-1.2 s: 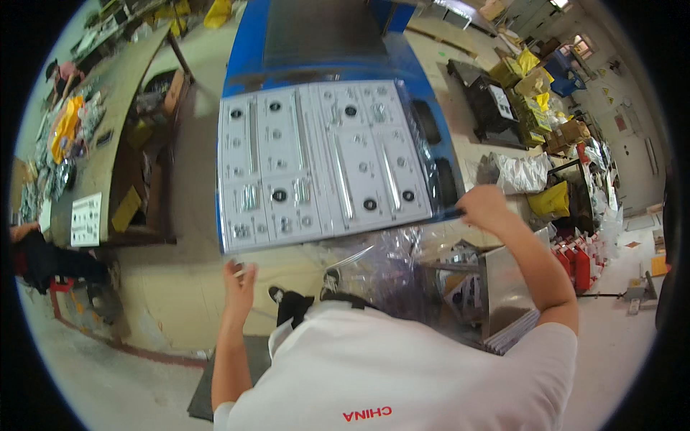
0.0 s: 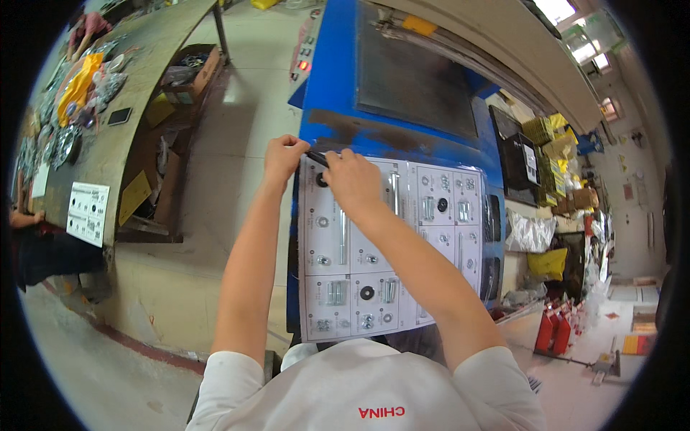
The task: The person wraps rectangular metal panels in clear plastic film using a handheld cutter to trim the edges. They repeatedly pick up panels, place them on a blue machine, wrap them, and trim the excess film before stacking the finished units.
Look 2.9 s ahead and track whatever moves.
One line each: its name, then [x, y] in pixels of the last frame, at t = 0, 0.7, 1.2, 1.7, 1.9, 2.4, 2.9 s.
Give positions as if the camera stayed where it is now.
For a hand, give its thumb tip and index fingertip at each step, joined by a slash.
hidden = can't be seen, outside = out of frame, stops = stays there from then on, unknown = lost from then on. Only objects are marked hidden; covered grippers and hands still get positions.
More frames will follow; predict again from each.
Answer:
black handheld cutter: [317, 157] [488, 184] [489, 187] [484, 334] [471, 325] [411, 173] [414, 250]
clear plastic film strip: [480, 172] [441, 157] [456, 173] [488, 203] [499, 223] hidden hidden
left hand: [308, 144]/[304, 148] [291, 124]/[288, 126] [474, 163]/[464, 152] [542, 186]/[544, 175] [550, 306]/[574, 285] [395, 221]/[394, 198] [396, 223]/[397, 199]
right hand: [334, 174]/[338, 164] [491, 195]/[495, 186] [490, 195]/[489, 182] [484, 337]/[481, 323] [475, 334]/[469, 318] [413, 189]/[415, 167] [418, 271]/[419, 245]

